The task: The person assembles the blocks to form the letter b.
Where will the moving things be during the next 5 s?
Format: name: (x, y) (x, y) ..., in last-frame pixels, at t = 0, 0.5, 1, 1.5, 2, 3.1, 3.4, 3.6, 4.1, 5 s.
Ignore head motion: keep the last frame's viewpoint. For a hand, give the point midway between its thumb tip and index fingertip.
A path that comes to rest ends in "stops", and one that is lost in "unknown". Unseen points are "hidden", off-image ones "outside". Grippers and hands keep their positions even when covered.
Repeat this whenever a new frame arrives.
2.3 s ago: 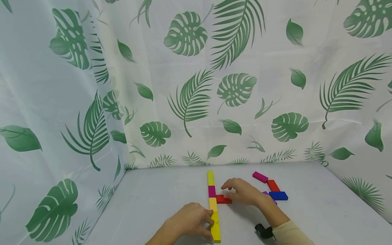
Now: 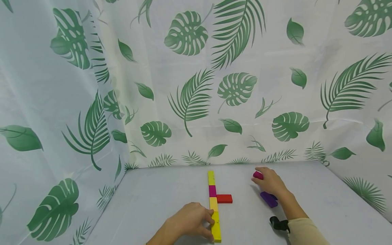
magenta block: (259, 176) (259, 176) (256, 179) (255, 181) (251, 184) (243, 192) (243, 192) (243, 192) (243, 195) (242, 197)
right hand: (260, 174) (261, 176) (260, 178) (258, 181) (255, 182) (246, 189) (245, 190) (245, 190) (245, 194) (244, 196)

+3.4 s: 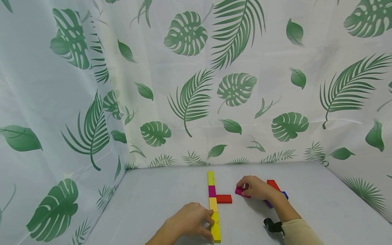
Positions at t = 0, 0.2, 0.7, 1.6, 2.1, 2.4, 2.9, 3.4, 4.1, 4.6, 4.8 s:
magenta block: (243, 193) (243, 193) (242, 196) (242, 198) (241, 199) stops
right hand: (245, 190) (245, 190) (244, 194) (243, 197) (242, 198) stops

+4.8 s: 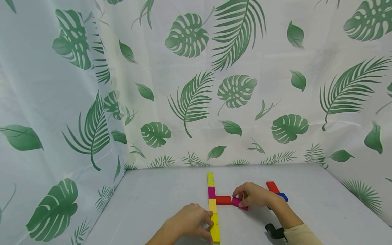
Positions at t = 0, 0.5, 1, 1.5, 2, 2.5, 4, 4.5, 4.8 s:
right hand: (242, 201) (242, 202) (242, 202) (242, 190) (250, 179) (256, 178) (266, 181) (272, 183) (271, 183)

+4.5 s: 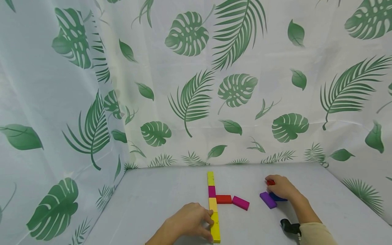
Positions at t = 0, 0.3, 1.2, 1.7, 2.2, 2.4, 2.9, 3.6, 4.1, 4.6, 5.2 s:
red block: (271, 182) (268, 183) (266, 183) (264, 184) (253, 183) (252, 188) (253, 197) (257, 208) (257, 212) stops
right hand: (273, 183) (271, 183) (268, 182) (267, 182) (257, 183) (255, 188) (257, 197) (261, 208) (261, 212) stops

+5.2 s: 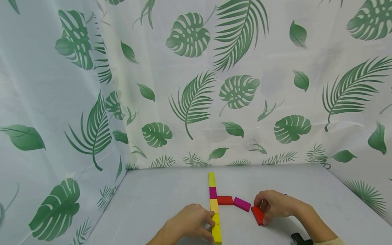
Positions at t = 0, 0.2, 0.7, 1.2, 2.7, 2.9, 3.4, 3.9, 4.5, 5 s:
right hand: (265, 214) (265, 214) (265, 215) (264, 216) (262, 217) (262, 217) (261, 217) (257, 204) (262, 189) (266, 187)

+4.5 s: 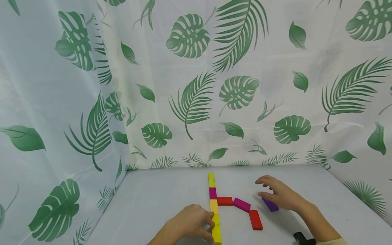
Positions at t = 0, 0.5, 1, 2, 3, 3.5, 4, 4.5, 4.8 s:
blue block: (281, 197) (281, 197) (281, 197) (281, 197) (280, 197) (278, 192) (270, 189) (261, 190) (256, 192)
right hand: (261, 189) (266, 187) (272, 189) (280, 197) (281, 198) (279, 194) (270, 191) (262, 191) (257, 194)

